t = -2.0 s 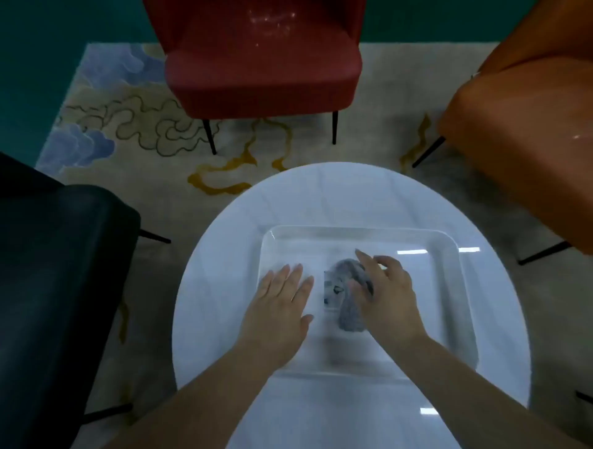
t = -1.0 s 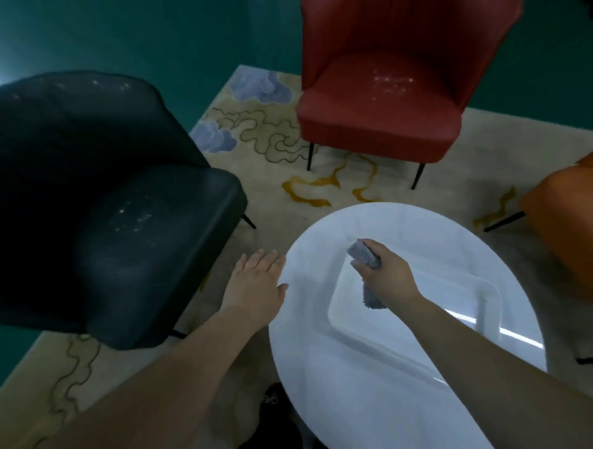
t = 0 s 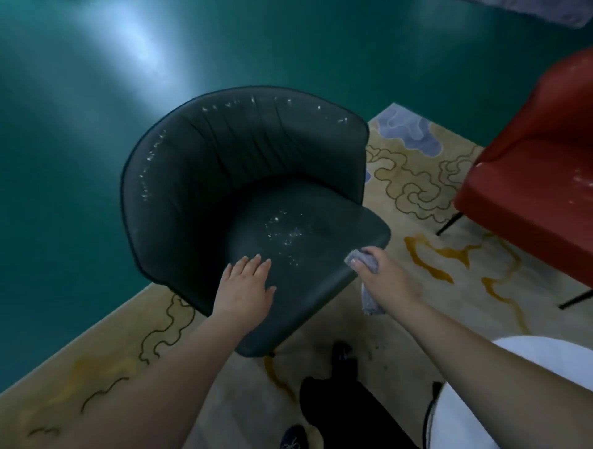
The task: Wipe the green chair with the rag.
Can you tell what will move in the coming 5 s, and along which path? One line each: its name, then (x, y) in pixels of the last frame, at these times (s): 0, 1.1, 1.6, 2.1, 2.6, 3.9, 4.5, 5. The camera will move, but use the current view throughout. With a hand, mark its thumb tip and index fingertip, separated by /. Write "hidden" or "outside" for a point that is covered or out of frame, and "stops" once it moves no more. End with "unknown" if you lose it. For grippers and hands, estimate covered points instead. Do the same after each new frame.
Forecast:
small grey rag: (366, 276) (298, 217) (286, 208) (282, 206) (267, 225) (293, 211) (296, 224) (302, 221)
left hand: (274, 282)/(268, 254) (260, 237)/(250, 227) (262, 238)/(252, 228) (260, 239)/(250, 228) (260, 243)/(251, 230) (269, 250)/(258, 236) (269, 250)/(260, 235) (270, 254)/(263, 238)
right hand: (352, 258)/(361, 248) (295, 208)/(295, 203) (286, 215)/(283, 206) (285, 208)/(284, 205) (271, 229)/(262, 220) (296, 213)/(291, 204) (300, 227)/(295, 221) (306, 225)/(302, 215)

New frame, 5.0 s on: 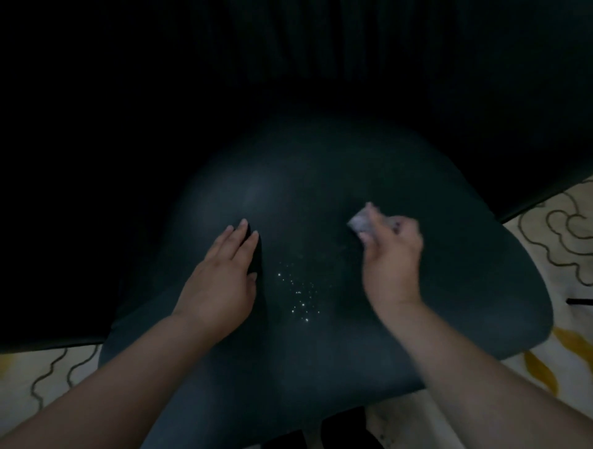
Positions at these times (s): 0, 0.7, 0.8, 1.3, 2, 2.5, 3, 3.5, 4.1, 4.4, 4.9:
small grey rag: (362, 222) (278, 261) (313, 245) (317, 263) (337, 266) (375, 206) (308, 218) (258, 284) (239, 184) (55, 87) outside
left hand: (254, 268)/(254, 224) (267, 327)/(236, 249) (267, 329)/(237, 251) (259, 338)/(236, 256) (258, 326)/(238, 253) (283, 281)/(262, 211) (254, 280)/(237, 216) (222, 294)/(214, 236) (40, 252)/(25, 156) unknown
right hand: (366, 233)/(365, 204) (272, 272)/(277, 261) (310, 250)/(306, 244) (311, 264)/(325, 269) (349, 258)/(356, 266) (385, 200)/(395, 210) (316, 208)/(320, 213) (242, 314)/(261, 304) (246, 191)/(218, 135) (22, 85)/outside outside

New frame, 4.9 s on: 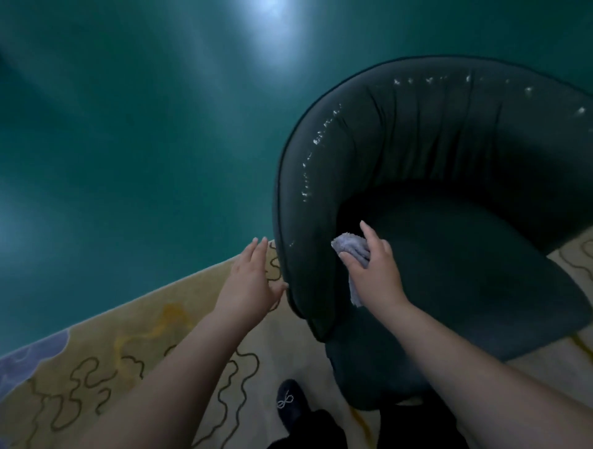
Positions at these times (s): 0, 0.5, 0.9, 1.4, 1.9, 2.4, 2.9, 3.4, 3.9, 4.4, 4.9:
small grey rag: (353, 251) (296, 257) (300, 228) (301, 197) (309, 174) (337, 175) (304, 139) (317, 121) (323, 126) (331, 144) (343, 151)
left hand: (286, 280)/(262, 233) (285, 282)/(272, 233) (292, 257)/(273, 207) (294, 210)/(278, 162) (295, 191)/(283, 143) (288, 180)/(288, 130) (290, 164)/(295, 119) (303, 142)/(311, 105) stops
right hand: (343, 251)/(360, 220) (293, 264)/(293, 237) (296, 232)/(298, 207) (299, 203)/(299, 177) (308, 183)/(309, 156) (332, 172)/(344, 159) (301, 141)/(312, 121) (313, 125)/(325, 105) (319, 131)/(332, 113) (329, 149)/(339, 131) (338, 149)/(351, 137)

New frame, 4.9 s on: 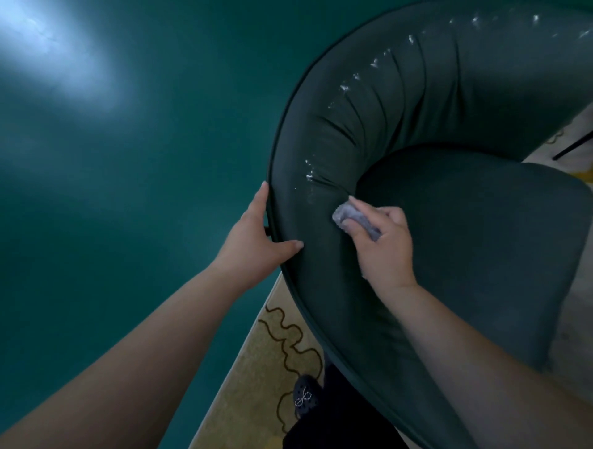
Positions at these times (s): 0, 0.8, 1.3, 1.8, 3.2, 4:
small grey rag: (353, 218) (291, 161) (340, 164) (375, 191) (356, 107) (344, 84)
left hand: (300, 245)/(264, 180) (304, 218)/(266, 158) (304, 220)/(267, 159) (303, 210)/(268, 147) (316, 109)/(310, 54) (325, 97)/(322, 49)
right hand: (346, 220)/(350, 195) (286, 165)/(283, 139) (332, 165)/(334, 142) (368, 191)/(368, 171) (352, 105)/(364, 88) (334, 86)/(346, 63)

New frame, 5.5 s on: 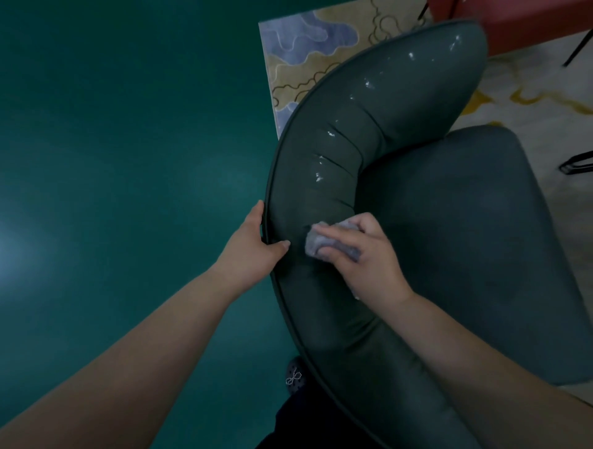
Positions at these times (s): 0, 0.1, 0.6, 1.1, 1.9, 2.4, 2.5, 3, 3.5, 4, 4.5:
small grey rag: (328, 242) (324, 254) (318, 170) (329, 173) (328, 151) (330, 172) (343, 177) (340, 128) (350, 138) (343, 119) (376, 111)
left hand: (289, 241)/(269, 200) (290, 237)/(270, 197) (297, 200)/(276, 154) (299, 167)/(303, 123) (299, 157)/(305, 123) (305, 156)/(305, 117) (307, 152)/(307, 115) (314, 144)/(314, 110) (324, 121)/(333, 80) (329, 106)/(349, 73) (333, 100)/(358, 64)
right hand: (321, 251)/(315, 226) (318, 259)/(311, 237) (311, 171)/(314, 150) (321, 171)/(329, 154) (317, 143)/(331, 138) (314, 170)/(324, 155) (331, 172)/(339, 161) (327, 126)/(340, 114) (337, 133)/(350, 126) (334, 113)/(348, 105) (368, 100)/(383, 102)

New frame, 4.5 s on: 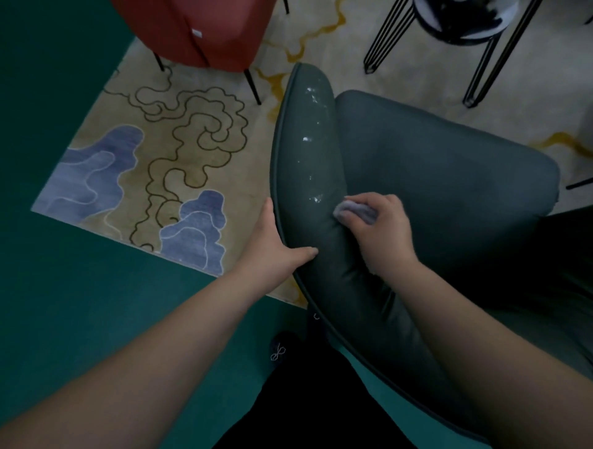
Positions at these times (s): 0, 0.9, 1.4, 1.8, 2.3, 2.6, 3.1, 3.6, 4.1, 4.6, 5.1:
small grey rag: (355, 212) (319, 180) (308, 133) (317, 110) (328, 171) (331, 205) (329, 188) (322, 142) (319, 95) (337, 64) (330, 74)
left hand: (316, 246)/(288, 195) (308, 208)/(273, 155) (302, 170)/(283, 118) (301, 153)/(295, 102) (303, 155)/(291, 105) (300, 185)/(279, 127) (299, 188)/(281, 134) (302, 161)/(291, 121) (307, 137)/(299, 93) stops
right hand: (338, 211)/(346, 198) (303, 182)/(307, 166) (294, 131)/(300, 119) (301, 113)/(309, 100) (313, 176)/(319, 159) (314, 213)/(318, 194) (310, 190)/(321, 178) (305, 139)/(316, 130) (304, 91)/(315, 85) (325, 53)/(330, 52) (321, 66)/(324, 71)

